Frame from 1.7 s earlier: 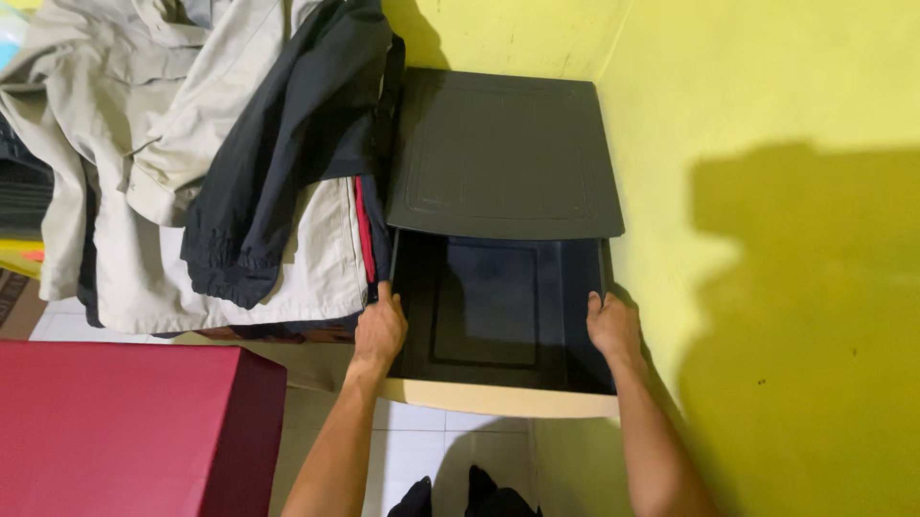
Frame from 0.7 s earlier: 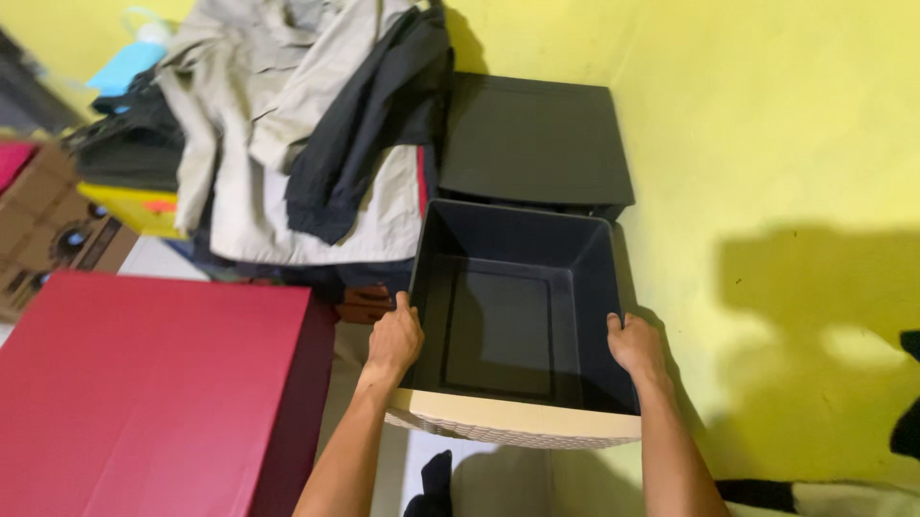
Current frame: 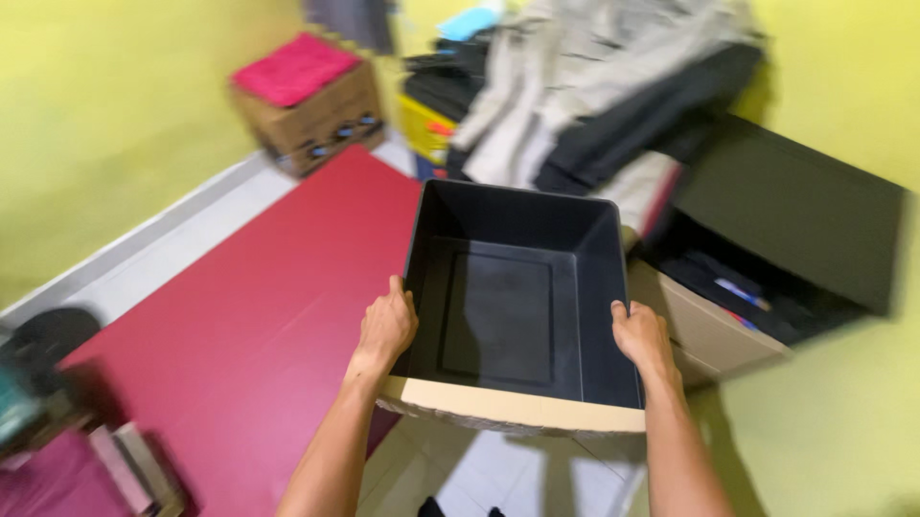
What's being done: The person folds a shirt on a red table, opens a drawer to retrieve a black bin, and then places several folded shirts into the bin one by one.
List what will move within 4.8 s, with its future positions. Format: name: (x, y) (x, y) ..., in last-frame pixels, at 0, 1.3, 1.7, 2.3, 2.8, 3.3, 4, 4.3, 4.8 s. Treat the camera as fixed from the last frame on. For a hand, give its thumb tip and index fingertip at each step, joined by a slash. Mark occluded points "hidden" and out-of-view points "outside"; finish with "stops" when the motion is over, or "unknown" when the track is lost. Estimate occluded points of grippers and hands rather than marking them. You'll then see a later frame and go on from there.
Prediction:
black plastic drawer with beige front: (515, 304) (251, 309) (254, 304) (267, 311) (240, 319) stops
folded teal shirt: (11, 402) (11, 402) (11, 402) (11, 402) (11, 402) (11, 402) outside outside outside
left hand: (410, 291)/(400, 286) (151, 380)/(144, 387) (155, 374)/(145, 381) (179, 384)/(170, 389) (20, 474)/(38, 474) outside outside outside outside
right hand: (617, 301)/(621, 315) (317, 239)/(335, 243) (314, 231)/(333, 230) (324, 243)/(343, 240) (215, 296)/(189, 255) (41, 404)/(41, 372) (37, 422)/(64, 397) (54, 407)/(68, 402) (2, 363)/(18, 350)

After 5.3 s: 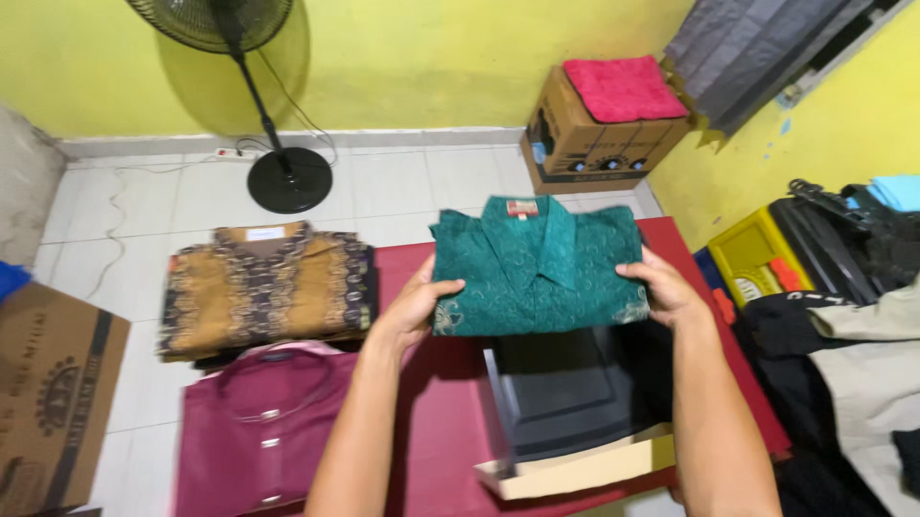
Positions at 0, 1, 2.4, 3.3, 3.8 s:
folded teal shirt: (538, 270) (526, 316) (549, 294) (537, 317) (537, 317)
folded brown batik shirt: (264, 290) (264, 290) (264, 290) (264, 290) (290, 290)
left hand: (463, 284)/(463, 247) (477, 324)/(457, 305) (524, 266)/(524, 247) (162, 247)/(142, 215) (174, 298)/(150, 282)
right hand: (620, 269)/(609, 240) (578, 305)/(587, 288) (559, 266)/(562, 257) (326, 246)/(332, 223) (336, 266)/(367, 248)

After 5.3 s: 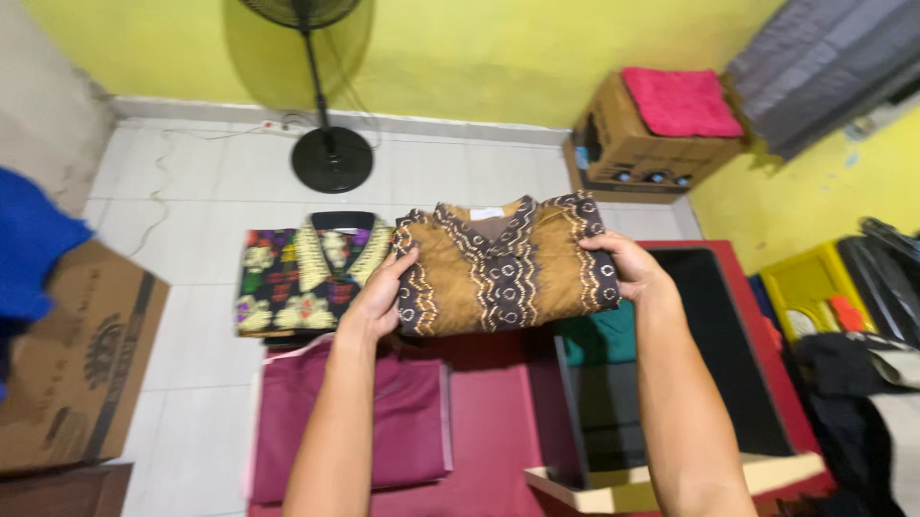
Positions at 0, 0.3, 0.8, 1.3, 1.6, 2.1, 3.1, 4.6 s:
folded brown batik shirt: (503, 267) (626, 281) (605, 313) (589, 317) (601, 313) (596, 313) (612, 308) (594, 316)
folded black shirt with multicolour pattern: (313, 279) (313, 279) (313, 279) (313, 279) (313, 279) (313, 279) (313, 279) (347, 275)
left hand: (416, 251)/(427, 240) (550, 257)/(547, 244) (545, 301)/(530, 290) (527, 298)/(516, 287) (544, 296)/(517, 284) (573, 307)/(551, 279) (588, 287)/(560, 267) (280, 286)/(274, 286)
right hand: (584, 243)/(571, 235) (700, 276)/(681, 266) (658, 307)/(647, 285) (633, 309)/(655, 283) (646, 308)/(668, 274) (611, 314)/(627, 276) (632, 300)/(636, 270) (407, 267)/(415, 269)

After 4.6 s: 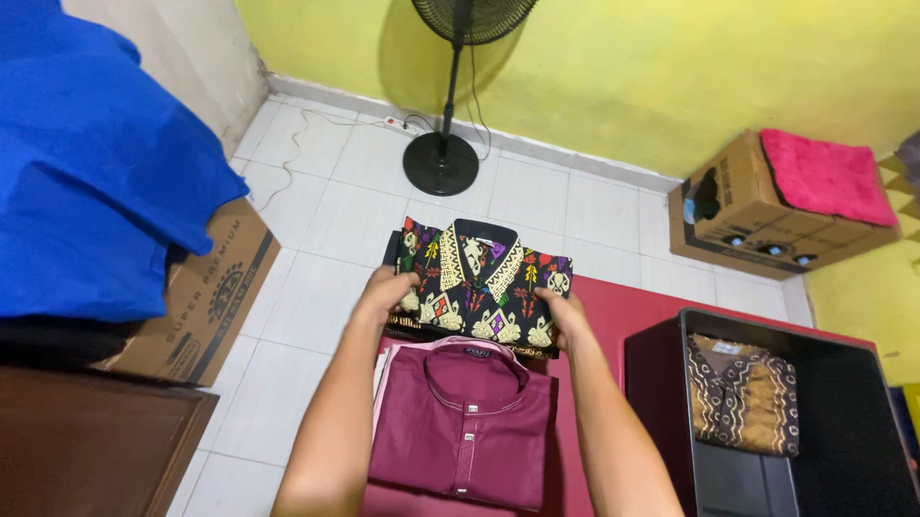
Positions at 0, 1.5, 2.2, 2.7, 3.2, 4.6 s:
folded black shirt with multicolour pattern: (480, 284) (766, 377) (734, 380) (715, 378) (712, 382) (730, 401)
left hand: (415, 279)/(405, 276) (694, 365)/(693, 328) (687, 386)/(690, 343) (701, 376)/(681, 342) (697, 378)/(676, 344) (391, 287)/(357, 276)
right hand: (539, 291)/(543, 293) (820, 384)/(820, 369) (774, 388)/(807, 356) (738, 388)/(752, 354) (746, 388)/(755, 359) (534, 307)/(547, 314)

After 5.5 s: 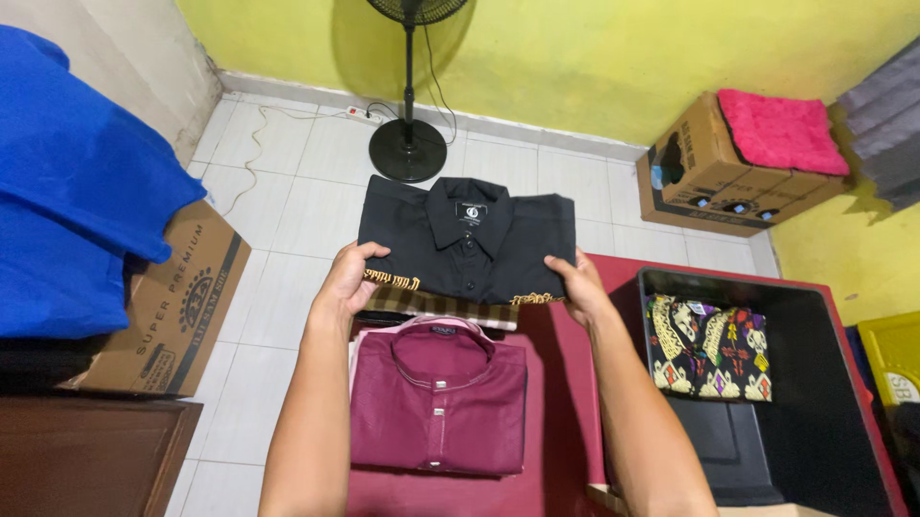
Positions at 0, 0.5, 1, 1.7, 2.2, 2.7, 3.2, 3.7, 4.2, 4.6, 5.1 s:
folded black shirt with gold lettering: (467, 244) (627, 255) (747, 318) (725, 339) (700, 338) (688, 340) (745, 347) (761, 337) stops
folded maroon shirt: (437, 399) (437, 399) (437, 399) (437, 399) (437, 399) (437, 399) (437, 399) (437, 399) (446, 388) stops
left hand: (384, 249)/(385, 242) (550, 256)/(542, 245) (678, 313)/(665, 280) (648, 338)/(651, 285) (671, 330)/(653, 296) (667, 330)/(645, 294) (724, 310)/(702, 311) (457, 344)/(437, 326) (376, 398)/(341, 386) (380, 407)/(358, 387) (377, 385)/(376, 376)
right hand: (547, 259)/(549, 241) (716, 277)/(715, 249) (825, 341)/(822, 315) (773, 353)/(811, 304) (716, 337)/(736, 302) (707, 336)/(723, 302) (728, 318)/(739, 300) (582, 351)/(594, 328) (507, 401)/(539, 388) (503, 401)/(536, 396) (509, 390)/(503, 382)

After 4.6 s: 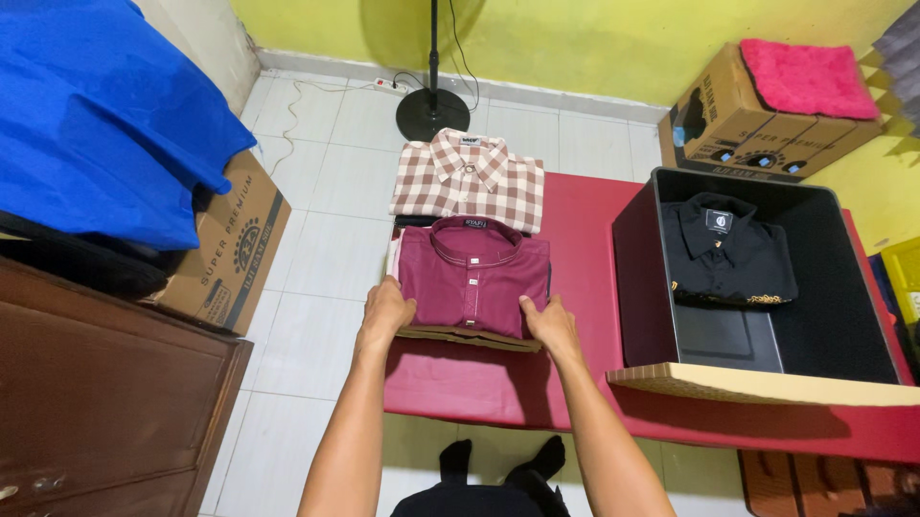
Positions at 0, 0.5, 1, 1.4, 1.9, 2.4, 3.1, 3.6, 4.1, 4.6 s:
folded maroon shirt: (471, 280) (470, 280) (539, 236) (710, 270) (730, 325) (699, 335) (680, 349) (676, 354) (709, 340) (704, 344)
left hand: (413, 302)/(393, 287) (411, 280)/(408, 282) (471, 244)/(475, 218) (649, 257)/(646, 233) (679, 319)/(670, 284) (637, 329)/(605, 300) (622, 344)/(589, 310) (608, 359)/(584, 320) (645, 330)/(632, 299) (644, 343)/(642, 315)
right hand: (523, 298)/(553, 300) (528, 287)/(523, 286) (606, 241)/(600, 224) (775, 276)/(756, 263) (779, 333)/(761, 323) (755, 347)/(738, 343) (732, 366)/(726, 367) (732, 364)/(737, 363) (749, 342)/(760, 320) (744, 370)/(737, 315)

